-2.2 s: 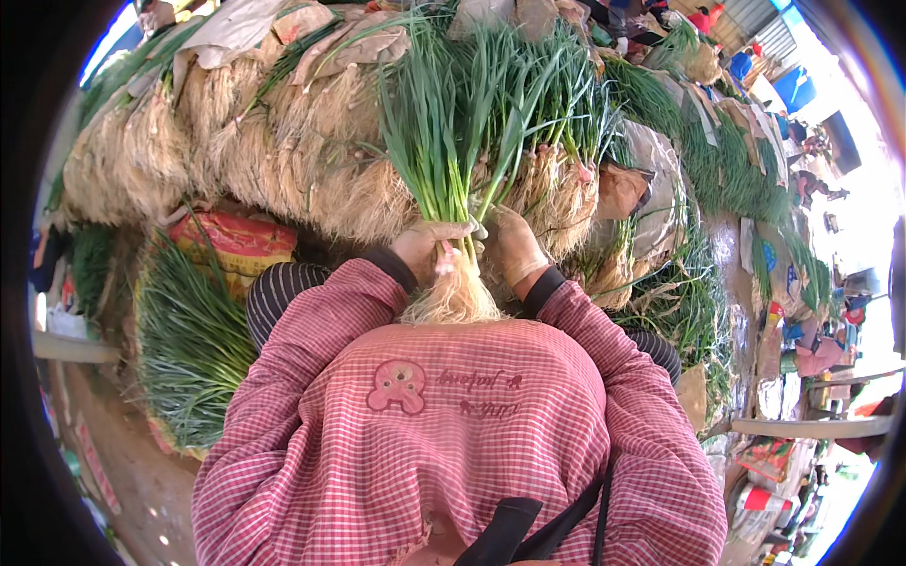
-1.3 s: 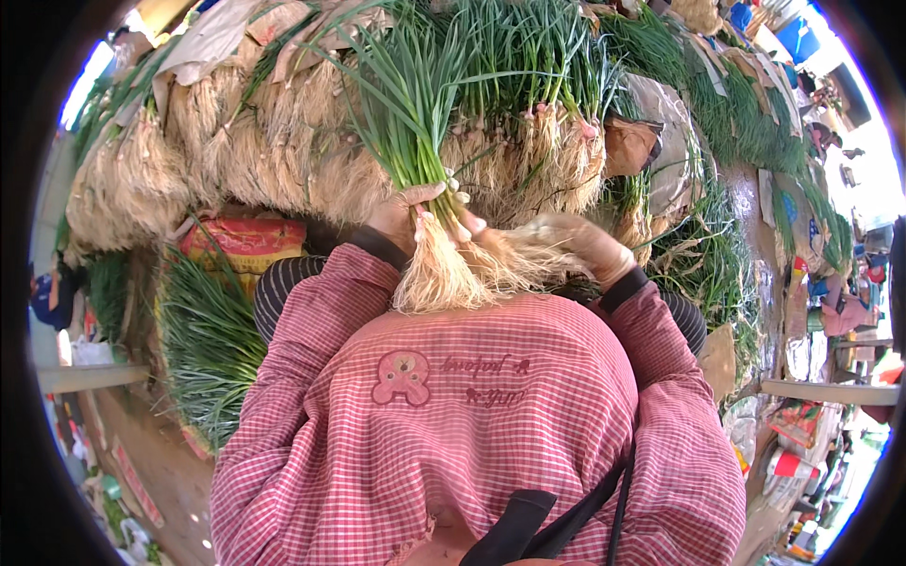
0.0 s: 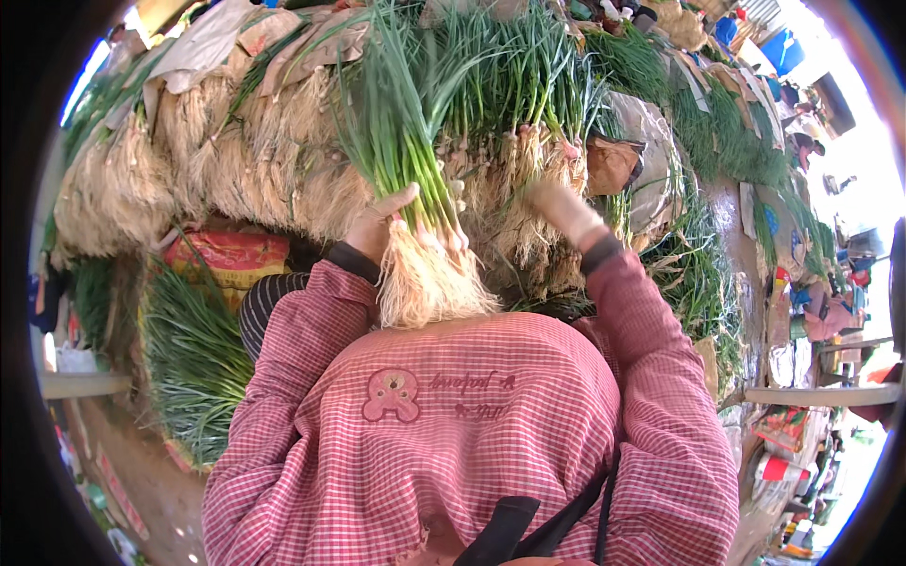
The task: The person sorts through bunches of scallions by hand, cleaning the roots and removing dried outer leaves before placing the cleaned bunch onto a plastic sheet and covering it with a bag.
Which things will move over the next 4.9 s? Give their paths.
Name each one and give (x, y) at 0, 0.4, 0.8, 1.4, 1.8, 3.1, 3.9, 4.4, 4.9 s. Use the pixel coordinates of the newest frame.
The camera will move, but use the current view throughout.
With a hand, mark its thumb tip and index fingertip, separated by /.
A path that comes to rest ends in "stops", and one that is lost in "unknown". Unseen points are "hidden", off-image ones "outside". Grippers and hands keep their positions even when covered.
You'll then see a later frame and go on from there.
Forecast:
bunch of scallions: (416, 191) (400, 176) (428, 197) (434, 208) (431, 201) (406, 178) (419, 197) (429, 207) (415, 195)
left hand: (411, 187)/(436, 176) (404, 182)/(435, 176) (444, 207)/(464, 197) (460, 236)/(462, 244) (457, 226)/(465, 235) (420, 191)/(444, 182) (434, 210)/(453, 207) (448, 235)/(451, 251) (425, 210)/(451, 202)
right hand: (518, 210)/(521, 197) (531, 130)/(532, 135) (473, 257)/(473, 248) (467, 185)/(453, 192) (484, 192)/(473, 202) (491, 180)/(495, 181) (473, 173)/(463, 176) (458, 198)/(467, 195) (493, 243)/(494, 236)

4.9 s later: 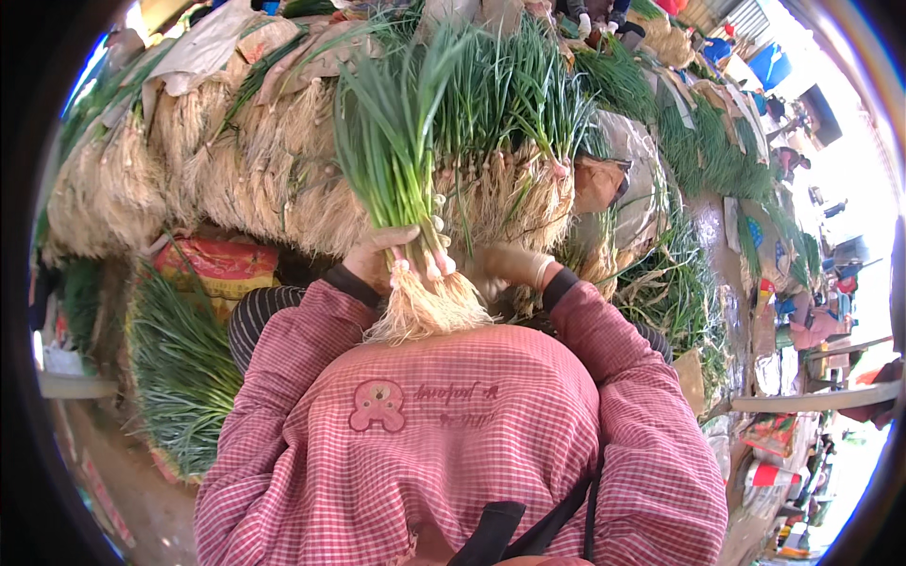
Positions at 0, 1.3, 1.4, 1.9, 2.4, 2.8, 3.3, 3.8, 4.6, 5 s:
bunch of scallions: (405, 209) (408, 214) (417, 210) (411, 220) (414, 222) (422, 220) (416, 220) (412, 223) (403, 215) (406, 195)
left hand: (414, 225)/(440, 217) (420, 234)/(439, 234) (417, 233)/(435, 227) (428, 246)/(445, 255) (436, 245)/(451, 243) (437, 255)/(448, 256) (439, 239)/(453, 248) (430, 234)/(452, 236) (423, 236)/(444, 211) (409, 199)/(439, 183)
right hand: (479, 258)/(480, 251) (452, 193)/(430, 194) (450, 188)/(427, 191) (437, 258)/(436, 257) (490, 312)/(491, 300) (470, 189)/(467, 202) (508, 201)/(499, 199) (496, 277)/(489, 266) (542, 201)/(540, 197) (569, 179)/(567, 182)

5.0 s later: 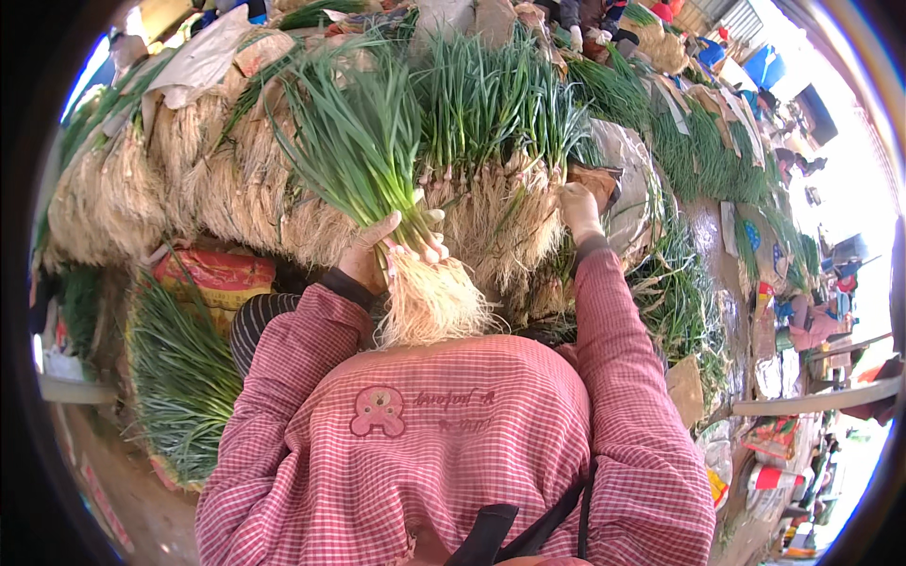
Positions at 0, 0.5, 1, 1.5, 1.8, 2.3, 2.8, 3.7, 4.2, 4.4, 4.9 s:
bunch of scallions: (396, 209) (409, 209) (415, 217) (409, 227) (408, 222) (394, 210) (382, 213) (415, 238) (400, 221) (419, 211) (417, 229)
single scallion: hidden hidden hidden (504, 193) (689, 189) hidden hidden hidden hidden hidden hidden
left hand: (398, 213)/(430, 197) (397, 210)/(453, 193) (435, 231)/(448, 236) (431, 243)/(448, 238) (419, 231)/(442, 221) (388, 219)/(414, 200) (374, 223)/(405, 210) (440, 253)/(443, 283) (403, 233)/(437, 220) (424, 227)/(454, 218) (433, 241)/(456, 244)
right hand: (561, 189)/(559, 192) (568, 176)/(563, 167) (474, 268)/(470, 266) (509, 210)/(497, 211) (683, 237)/(689, 225) (558, 180)/(570, 175) (570, 117)/(567, 115) (443, 218)/(439, 218) (527, 214)/(527, 202) (571, 199)/(573, 193) (485, 275)/(477, 261)

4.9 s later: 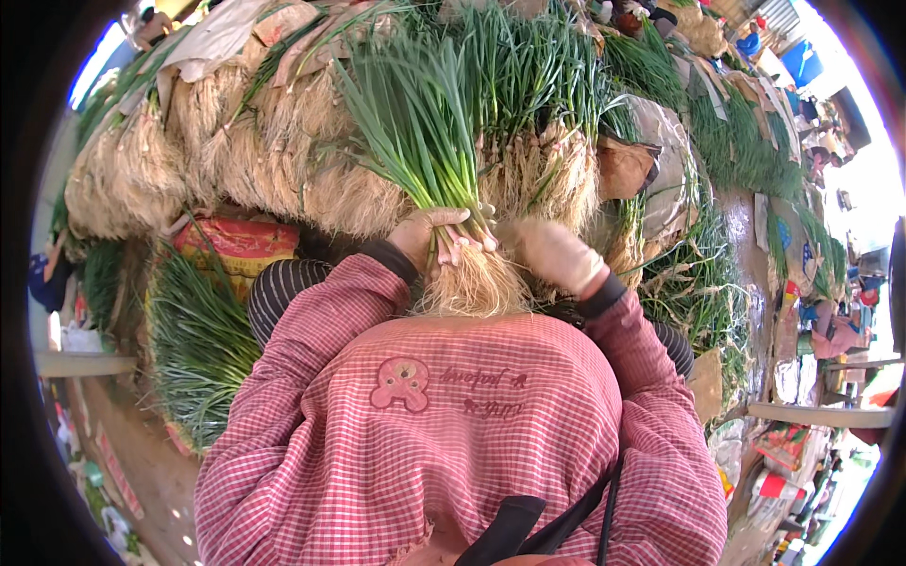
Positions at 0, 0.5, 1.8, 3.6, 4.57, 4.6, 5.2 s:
bunch of scallions: (447, 195) (445, 197) (438, 176) (406, 186) (409, 189) (406, 188) (424, 192)
left hand: (464, 209)/(489, 213) (457, 217)/(478, 213) (448, 195)/(466, 204) (390, 198)/(433, 176) (395, 210)/(440, 191) (390, 210)/(437, 191) (428, 204)/(453, 194)
right hand: (517, 248)/(509, 232) (483, 177)/(481, 177) (489, 200)/(484, 199) (639, 233)/(630, 229) (507, 114)/(498, 115) (517, 112)/(508, 112) (465, 198)/(460, 182)

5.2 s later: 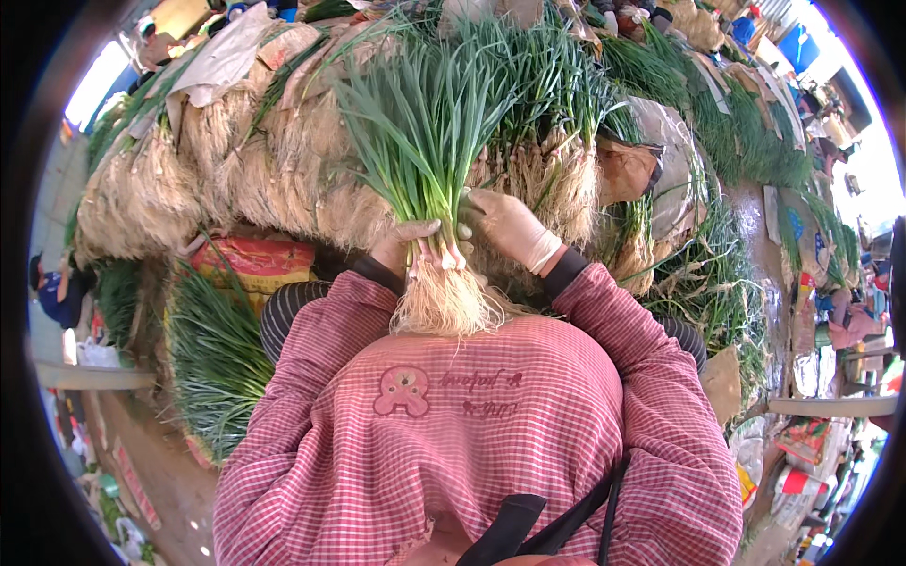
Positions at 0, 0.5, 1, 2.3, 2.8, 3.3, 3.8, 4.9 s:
bunch of scallions: (430, 209) (443, 172) (459, 101) (268, 393) hidden hidden hidden hidden
pile of cleaned scallions: (217, 361) (217, 361) (217, 361) (217, 361) (217, 361) (217, 361) (217, 361) (213, 413)
yellow and red woven sack: (258, 265) (258, 265) (258, 265) (258, 265) (258, 265) (258, 265) (253, 391) (246, 395)
left hand: (434, 221)/(458, 209) (435, 165)/(458, 168) (467, 63)/(473, 68) (269, 388)/(281, 383) (260, 413)/(261, 419) (284, 467)/(287, 470) (308, 521)/(314, 507) (260, 495)/(265, 494)
right hand: (470, 213)/(465, 198) (530, 233)/(512, 199) (673, 300)/(653, 292) (417, 253)/(413, 246) (395, 275)/(389, 271) (335, 290)/(341, 286) (314, 258)/(342, 254) (270, 279)/(269, 279)

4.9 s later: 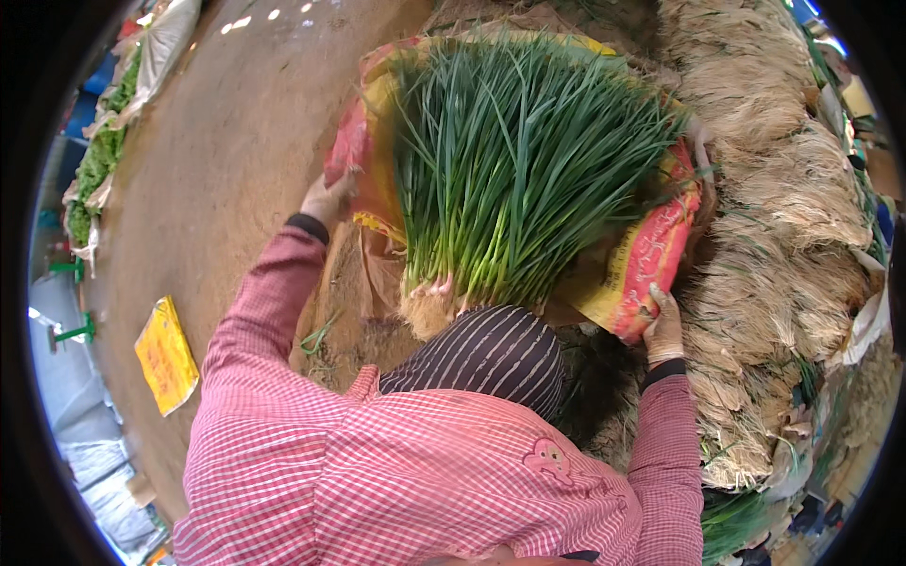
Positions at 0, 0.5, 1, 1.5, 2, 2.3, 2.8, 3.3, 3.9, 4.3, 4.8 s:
pile of cleaned scallions: (503, 177) (545, 131) (550, 125) (440, 139) (248, 185) (262, 150) (277, 151) (283, 151) (289, 142) hidden hidden
yellow and red woven sack: (512, 198) (517, 168) (510, 157) (413, 169) (173, 168) (209, 154) (237, 152) (241, 138) (257, 103) hidden hidden
left hand: (351, 173)/(353, 175) (529, 249)/(539, 233) (557, 215)/(540, 207) (436, 190)/(437, 173) (197, 114)/(203, 106) (208, 117)/(217, 121) (249, 150)/(254, 164) (270, 142)/(266, 160) (333, 93)/(325, 96) (472, 74)/(465, 70) (748, 224)/(747, 202)
right hand: (654, 289)/(653, 278) (511, 258)/(529, 222) (556, 284)/(562, 262) (640, 438)/(633, 436) (740, 406)/(741, 404) (745, 396)/(750, 395) (713, 391)/(715, 392) (676, 426)/(678, 419) (654, 544)/(660, 539) outside (388, 560)/(389, 560)

